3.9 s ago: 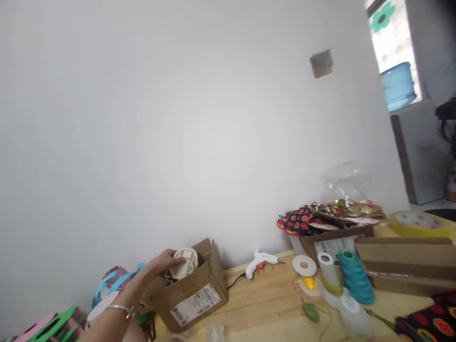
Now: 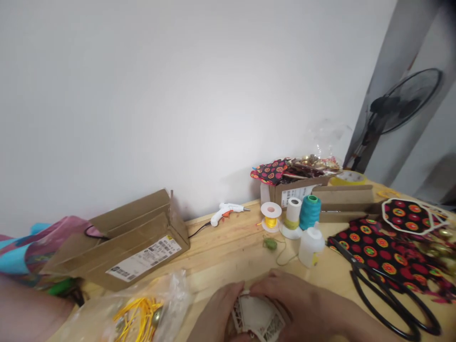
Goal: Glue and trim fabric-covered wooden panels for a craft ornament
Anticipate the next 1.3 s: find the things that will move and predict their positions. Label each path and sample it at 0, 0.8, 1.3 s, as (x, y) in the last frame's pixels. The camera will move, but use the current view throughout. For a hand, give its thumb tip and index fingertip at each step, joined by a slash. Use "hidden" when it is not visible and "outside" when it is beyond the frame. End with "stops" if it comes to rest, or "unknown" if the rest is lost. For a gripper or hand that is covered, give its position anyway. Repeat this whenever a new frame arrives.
fan-shaped wooden lattice frame: (256, 314) (233, 287) (217, 273)
fan-shaped fabric-covered wooden panel: (258, 321) (247, 307) (250, 303)
right hand: (277, 334)/(249, 298) (269, 323)/(244, 273) (255, 285)/(254, 286)

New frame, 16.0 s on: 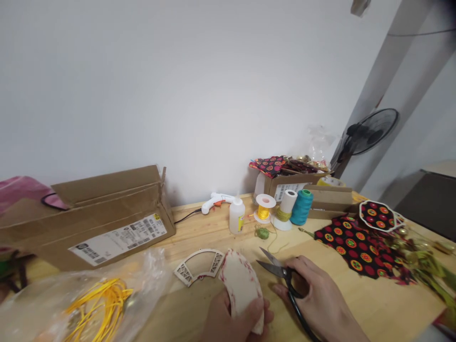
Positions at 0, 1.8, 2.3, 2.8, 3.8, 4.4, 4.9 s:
large black scissors: (285, 274) (282, 281) (282, 286) (284, 288) (283, 279) stops
right hand: (279, 283)/(281, 273) (277, 291)/(276, 278) (275, 294)/(281, 295) (277, 298)/(294, 309) (290, 285)/(282, 281) (291, 287)/(283, 284) (289, 285)/(281, 281)

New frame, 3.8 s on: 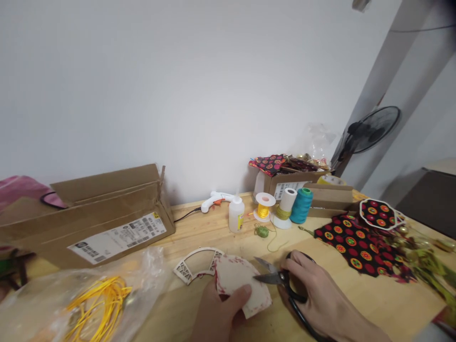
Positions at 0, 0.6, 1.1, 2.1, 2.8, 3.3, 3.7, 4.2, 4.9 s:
fan-shaped fabric-covered wooden panel: (242, 283) (242, 286) (238, 283) (235, 282) (232, 275) (241, 288) (233, 280) (234, 278) (240, 283)
large black scissors: (282, 277) (282, 280) (281, 279) (279, 276) (276, 273) (277, 258) (278, 278) (276, 274) (274, 256)
left hand: (253, 282)/(247, 272) (248, 284)/(243, 276) (245, 281)/(240, 271) (243, 279)/(237, 272) (242, 274)/(237, 268) (247, 284)/(240, 277) (243, 277)/(235, 272) (245, 275)/(235, 269) (247, 276)/(239, 267)
right hand: (289, 284)/(281, 279) (290, 286)/(282, 283) (288, 283)/(280, 279) (283, 279)/(278, 276) (282, 278)/(274, 273) (284, 265)/(277, 262) (283, 281)/(275, 278) (279, 279)/(274, 276) (280, 264)/(273, 263)

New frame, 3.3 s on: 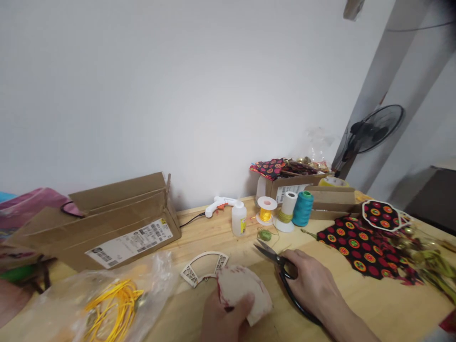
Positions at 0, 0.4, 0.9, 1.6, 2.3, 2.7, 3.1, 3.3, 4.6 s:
fan-shaped fabric-covered wooden panel: (244, 291) (236, 283) (237, 281) (244, 286) (233, 273) (233, 272) (234, 277) (230, 274) (234, 274)
large black scissors: (280, 261) (281, 281) (279, 277) (277, 260) (275, 274) (275, 273) (276, 265) (274, 276) (268, 267)
left hand: (250, 287)/(243, 280) (247, 280)/(239, 275) (248, 278)/(238, 272) (250, 279)/(243, 270) (243, 271)/(236, 266) (244, 270)/(236, 262) (244, 278)/(237, 273) (241, 271)/(234, 266) (245, 269)/(236, 254)
right hand: (287, 268)/(280, 266) (286, 284)/(278, 281) (282, 282)/(277, 280) (283, 267)/(276, 267) (279, 278)/(274, 276) (280, 278)/(273, 277) (283, 269)/(275, 266) (283, 280)/(273, 278) (273, 277)/(267, 270)

